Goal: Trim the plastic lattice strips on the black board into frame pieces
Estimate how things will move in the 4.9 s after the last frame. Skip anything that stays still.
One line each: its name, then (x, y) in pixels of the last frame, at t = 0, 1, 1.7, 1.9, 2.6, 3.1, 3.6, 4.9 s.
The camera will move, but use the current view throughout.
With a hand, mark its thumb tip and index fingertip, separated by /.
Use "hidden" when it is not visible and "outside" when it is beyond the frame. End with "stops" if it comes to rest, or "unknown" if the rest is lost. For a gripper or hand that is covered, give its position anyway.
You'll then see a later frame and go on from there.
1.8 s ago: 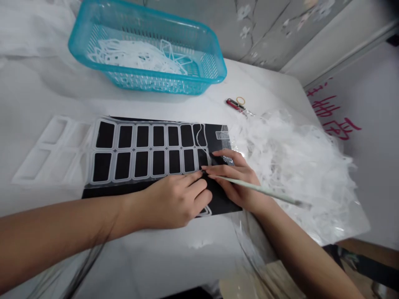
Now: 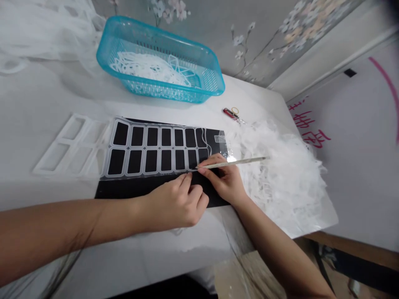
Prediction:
long pale craft knife: (231, 164) (233, 179) (225, 164) (238, 107) (235, 145) (275, 125) (275, 160) (226, 161)
translucent plastic lattice sheet: (130, 149) (130, 149) (131, 148) (135, 138) (138, 145) stops
bunch of white plastic frames: (180, 229) (180, 226) (197, 210) (188, 219) (185, 214) (187, 194) (189, 201) (207, 194)
left hand: (199, 193)/(196, 195) (197, 189)/(197, 188) (191, 190)/(194, 192) (196, 191)/(197, 193) (193, 186)/(197, 187) (205, 174)/(208, 169) (210, 197)/(203, 194) (195, 185)/(194, 185)
right hand: (201, 168)/(199, 167) (203, 172)/(195, 173) (201, 154)/(192, 151) (205, 122)/(201, 124) (210, 145)/(203, 145) (232, 126)/(230, 127) (232, 160)/(228, 159) (198, 165)/(194, 165)

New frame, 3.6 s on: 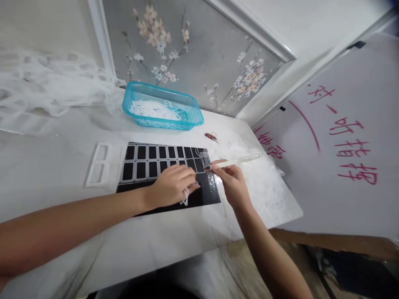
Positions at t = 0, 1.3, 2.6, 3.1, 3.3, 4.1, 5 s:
long pale craft knife: (233, 162) (208, 168) (204, 171) (207, 165) (207, 165) (206, 165) (208, 169)
bunch of white plastic frames: (185, 196) (197, 194) (194, 198) stops
left hand: (199, 191)/(195, 191) (188, 187)/(188, 189) (185, 191)/(190, 187) (189, 188)/(190, 187) stops
right hand: (210, 164)/(208, 165) (190, 173)/(186, 173) (189, 169)/(183, 168) (190, 170)/(186, 170) stops

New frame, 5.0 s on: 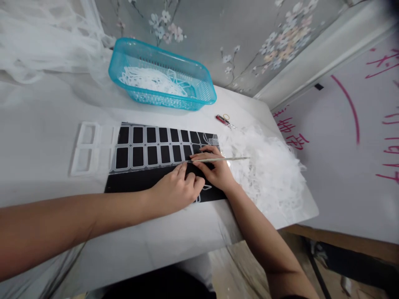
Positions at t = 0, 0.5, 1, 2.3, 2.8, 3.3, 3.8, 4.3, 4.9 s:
long pale craft knife: (218, 159) (217, 167) hidden (231, 154) (215, 159) (235, 154) (218, 129) (217, 131) (220, 136)
translucent plastic lattice sheet: (145, 146) (145, 146) (160, 149) (170, 148) (160, 147) (148, 155) (150, 149) stops
bunch of white plastic frames: (201, 194) (198, 192) (196, 189) (149, 149) (103, 169) (47, 169) (193, 176) (189, 173) (189, 175)
left hand: (193, 180)/(193, 180) (192, 177)/(194, 176) (186, 174)/(190, 179) (154, 141)/(153, 147) (100, 159)/(101, 163) (47, 158)/(61, 170) (186, 169)/(184, 170) (183, 163)/(181, 168) (183, 164)/(183, 166)

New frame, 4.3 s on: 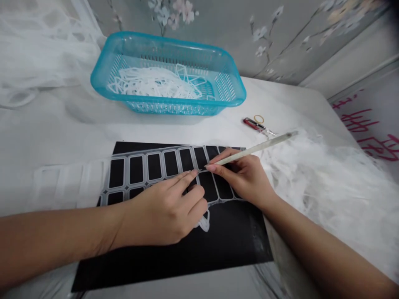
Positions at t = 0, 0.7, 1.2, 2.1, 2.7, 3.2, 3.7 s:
long pale craft knife: (249, 151) (255, 159) (243, 180) (242, 167) (299, 139) (258, 167) (230, 162)
bunch of white plastic frames: (203, 220) (204, 222) (203, 215) (205, 214) (198, 211) (193, 213) (195, 250)
left hand: (194, 204)/(192, 206) (195, 203)/(196, 203) (193, 200)/(197, 200) (194, 196)/(198, 201) (203, 200)/(206, 203) (206, 199)/(207, 195) (197, 222)/(187, 228)
right hand: (209, 164)/(209, 166) (211, 170)/(212, 169) (211, 163)/(205, 166) (211, 160)/(202, 163) (238, 152)/(238, 153) (225, 177)/(226, 179) (192, 173)/(191, 172)

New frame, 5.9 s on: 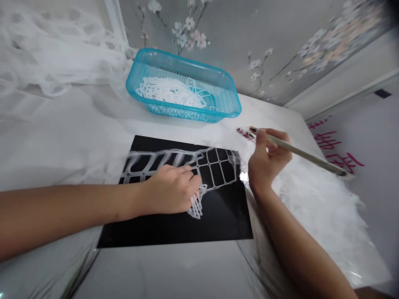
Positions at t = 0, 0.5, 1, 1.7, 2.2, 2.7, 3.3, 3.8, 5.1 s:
long pale craft knife: (297, 151) (244, 159) (235, 176) (231, 182) (238, 191) (234, 184) (296, 124) (244, 191) (220, 161)
translucent plastic lattice sheet: (159, 169) (159, 171) (159, 171) (159, 171) (159, 171) (157, 172) (146, 169) (142, 172) (142, 172)
bunch of white plastic frames: (196, 203) (196, 193) (193, 209) (189, 230) (191, 235) (194, 239) (193, 221) (190, 218) hidden
left hand: (192, 183)/(188, 187) (205, 182)/(207, 169) (201, 235)/(196, 205) (196, 222)/(195, 219) (194, 220)/(193, 216) (183, 218)/(188, 220) (194, 204)/(192, 204) (204, 201)/(206, 188) (186, 192)/(182, 196)
right hand: (216, 149)/(214, 140) (215, 170)/(214, 175) (203, 186)/(202, 187) (200, 190)/(198, 192) (201, 194)/(199, 194) (206, 167)/(200, 168) (247, 120)/(237, 128) (217, 192)/(218, 192) (185, 166)/(184, 165)

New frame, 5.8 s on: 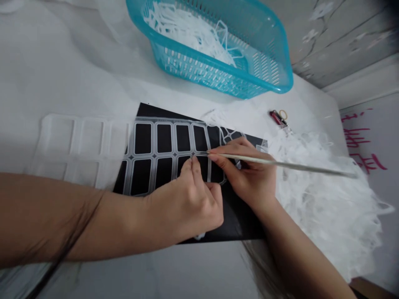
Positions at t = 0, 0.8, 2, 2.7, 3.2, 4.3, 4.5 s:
long pale craft knife: (277, 164) (273, 168) hidden (330, 249) (303, 194) (280, 210) (279, 210)
bunch of white plastic frames: (199, 236) (199, 236) (202, 216) (215, 255) hidden hidden hidden
left hand: (207, 182)/(197, 187) (210, 184)/(202, 187) (202, 179)/(200, 184) (239, 244)/(239, 219) outside/(212, 280) (214, 241)/(208, 224) (214, 240)/(209, 222)

